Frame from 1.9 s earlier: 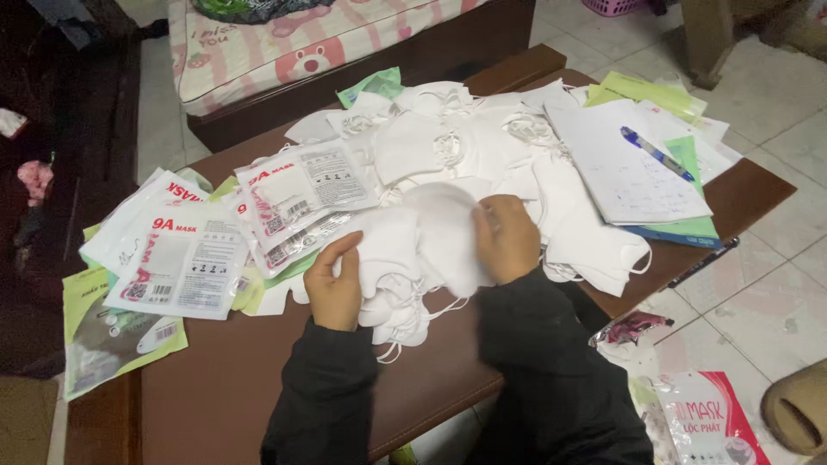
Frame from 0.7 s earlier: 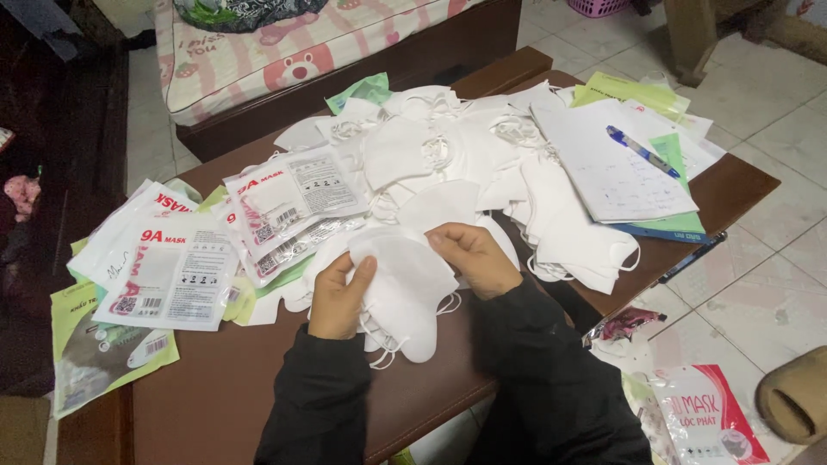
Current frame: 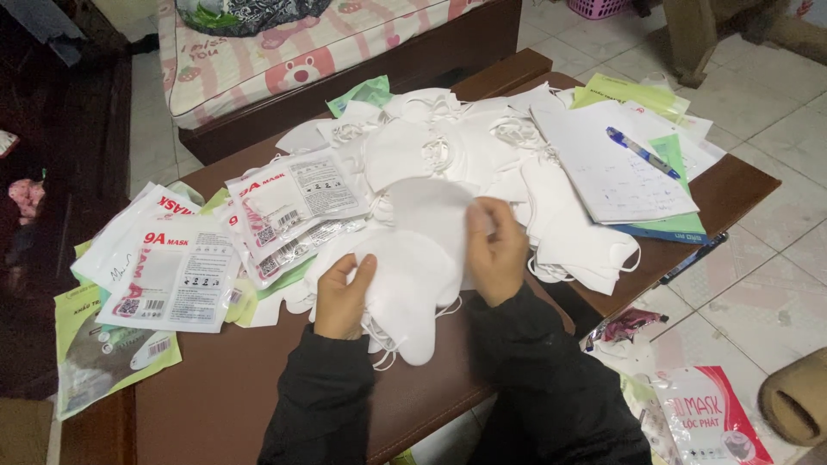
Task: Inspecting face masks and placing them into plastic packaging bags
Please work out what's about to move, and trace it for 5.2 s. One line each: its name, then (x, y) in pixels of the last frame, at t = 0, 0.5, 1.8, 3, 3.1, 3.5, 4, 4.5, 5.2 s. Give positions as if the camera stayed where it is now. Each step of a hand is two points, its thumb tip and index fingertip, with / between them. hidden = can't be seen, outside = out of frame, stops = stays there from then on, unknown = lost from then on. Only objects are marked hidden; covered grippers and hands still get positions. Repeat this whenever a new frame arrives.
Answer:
stack of white face masks: (398, 287) (386, 291) (382, 270) (383, 267) (382, 266) (380, 264) (392, 282) (379, 261) (390, 254)
white face mask: (433, 217) (425, 261) (382, 263) hidden hidden hidden hidden hidden hidden
white face mask: hidden hidden hidden (480, 259) (479, 258) (490, 262) (414, 277) (385, 257) hidden
left hand: (372, 258)/(375, 257) (346, 246)/(353, 234) (345, 258)/(331, 230) (358, 258)/(345, 242) (360, 258)/(359, 245) (349, 252)/(349, 240) (387, 264)/(383, 250) (349, 255)/(341, 239) (395, 267)/(379, 241)
right hand: (477, 210)/(471, 206) (451, 226)/(445, 223) (462, 244)/(490, 215) (480, 251)/(504, 223) (484, 251)/(504, 224) (512, 223)/(507, 215) (445, 238)/(446, 232) (535, 263)/(553, 215) (491, 231)/(484, 202)

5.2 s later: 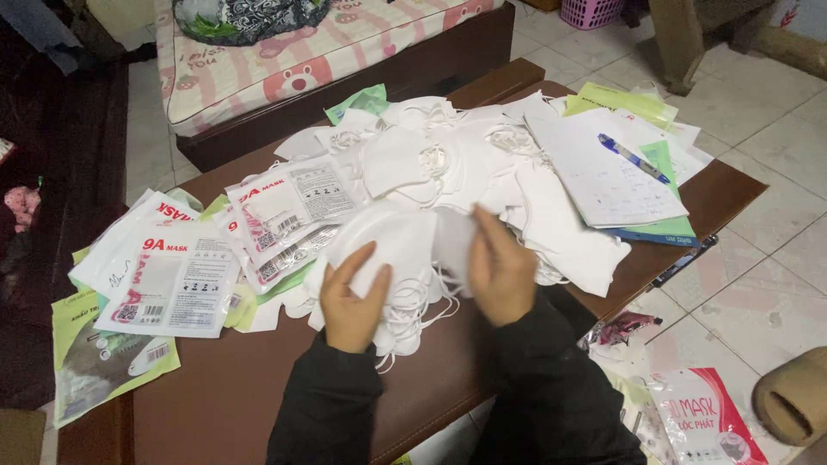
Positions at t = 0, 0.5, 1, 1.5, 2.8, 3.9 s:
stack of white face masks: (385, 258) (364, 257) (292, 255) (332, 257) (392, 267) (408, 262)
small bunch of white face masks: hidden hidden (398, 269) (466, 217) (457, 235) (457, 235)
left hand: (390, 272)/(373, 246) (335, 257)/(329, 255) (275, 264)/(219, 267) (309, 263)/(260, 241) (372, 259)/(375, 253) (365, 264)/(373, 254)
right hand: (483, 236)/(476, 207) (426, 254)/(425, 236) (362, 321)/(379, 258) (492, 235)/(508, 202) (476, 223)/(486, 212) (459, 231)/(457, 226)

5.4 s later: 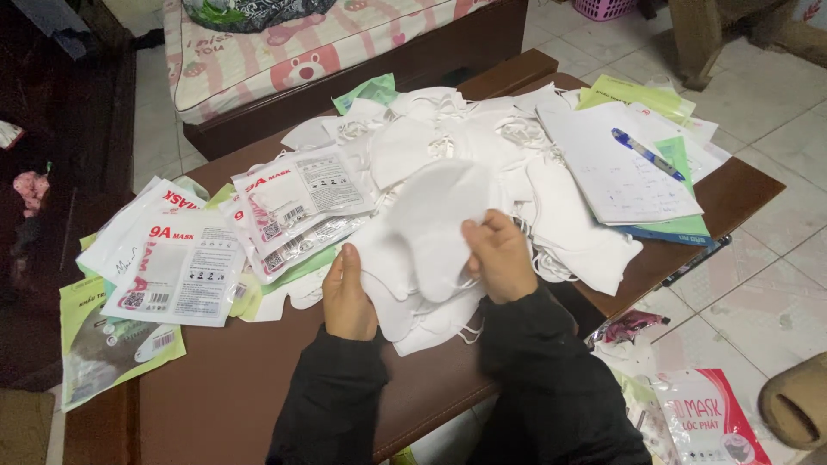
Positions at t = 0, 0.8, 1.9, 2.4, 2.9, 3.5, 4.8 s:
stack of white face masks: (413, 252) (412, 263) (393, 261) (391, 259) (388, 260) (403, 268) (398, 260)
white face mask: hidden hidden hidden (466, 232) (464, 240) (424, 249) (404, 256)
left hand: (349, 245)/(366, 234) (411, 269)/(409, 247) (383, 260)/(381, 242) (379, 259)/(380, 242) (376, 257)/(377, 241) (386, 256)/(385, 241) (375, 251)/(374, 242)
right hand: (465, 224)/(466, 226) (427, 245)/(438, 231) (500, 224)/(500, 222) (485, 241)/(495, 219) (480, 240)/(490, 216) (453, 230)/(455, 220) (472, 240)/(486, 219)

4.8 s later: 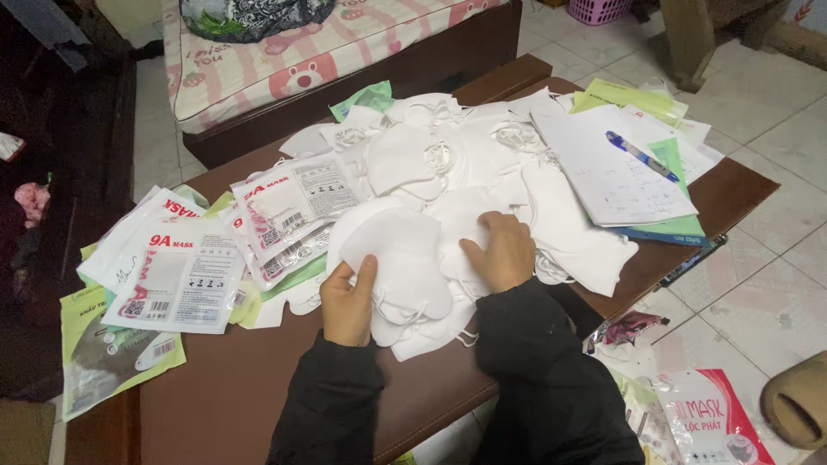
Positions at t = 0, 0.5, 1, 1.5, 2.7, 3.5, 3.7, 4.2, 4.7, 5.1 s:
stack of white face masks: (394, 265) (386, 261) (373, 257) (404, 269) (395, 260) (415, 261) (418, 254) (412, 268) (409, 260) (411, 261)
white face mask: (463, 232) (463, 235) (483, 217) (409, 259) (389, 257) hidden hidden hidden hidden hidden
left hand: (371, 257)/(370, 248) (367, 263)/(315, 231) (363, 255)/(357, 243) (374, 258)/(383, 255) (339, 254)/(355, 247) (371, 251)/(386, 252) (361, 255)/(372, 255) (369, 260)/(380, 247) (359, 255)/(363, 245) (349, 260)/(352, 247)
right hand: (468, 244)/(482, 223) (477, 232)/(487, 214) (518, 205)/(529, 190) (432, 247)/(438, 235) (480, 225)/(502, 188) (460, 229)/(467, 214) (496, 214)/(504, 203) (454, 231)/(456, 225) (464, 225)/(466, 219) (476, 217)/(481, 212)

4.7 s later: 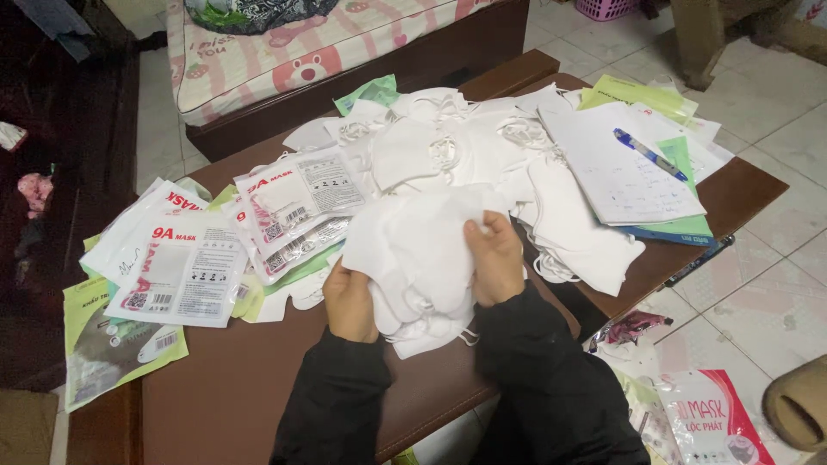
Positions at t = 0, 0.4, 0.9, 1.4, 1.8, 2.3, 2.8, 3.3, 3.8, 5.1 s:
stack of white face masks: (413, 256) (416, 257) (416, 261) (418, 267) (425, 264) (420, 265) (420, 269) (375, 259) (390, 264) (355, 272)
left hand: (363, 251)/(367, 240) (353, 255)/(356, 242) (371, 256)/(348, 224) (375, 263)/(385, 261) (374, 249)/(385, 243) (368, 247)/(382, 241) (384, 261)/(392, 245) (332, 242)/(333, 230) (356, 246)/(354, 237) (323, 256)/(320, 238)
right hand: (470, 221)/(472, 215) (482, 213)/(487, 209) (459, 227)/(461, 220) (455, 228)/(455, 221) (488, 217)/(489, 209) (487, 215)/(490, 207) (462, 225)/(461, 219) (488, 214)/(490, 209) (472, 242)/(504, 190) (426, 275)/(439, 236)

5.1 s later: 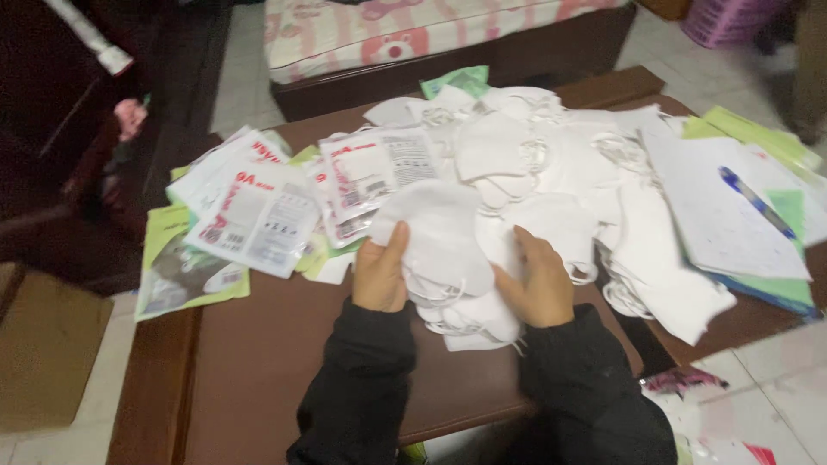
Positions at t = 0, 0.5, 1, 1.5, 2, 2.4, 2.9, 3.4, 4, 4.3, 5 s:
stack of white face masks: (430, 243) (463, 245) (482, 269) (431, 264) (415, 251) (457, 255) (424, 248) (450, 269) (402, 244) (405, 243) (435, 250)
white face mask: hidden (552, 240) (497, 258) (430, 261) hidden hidden hidden hidden hidden hidden hidden
white face mask: hidden hidden hidden hidden (526, 221) (464, 244) (427, 248) hidden hidden hidden hidden
white face mask: hidden hidden hidden hidden hidden hidden hidden hidden (488, 259) (507, 251) (508, 234)
left hand: (405, 219)/(403, 201) (430, 219)/(396, 177) (472, 242)/(471, 224) (396, 241)/(391, 217) (383, 235)/(387, 220) (435, 225)/(432, 208) (399, 229)/(400, 215) (436, 244)/(426, 226) (381, 229)/(379, 214) (383, 225)/(383, 213) (397, 237)/(404, 237)
right hand: (495, 265)/(517, 229) (588, 222)/(596, 232) (529, 237)/(536, 233) (478, 262)/(511, 219) (560, 215)/(555, 217) (504, 222)/(499, 223) (492, 252)/(502, 242) (485, 240)/(496, 226) (492, 242)/(505, 233) (534, 220)/(550, 204) (541, 211)/(551, 210)

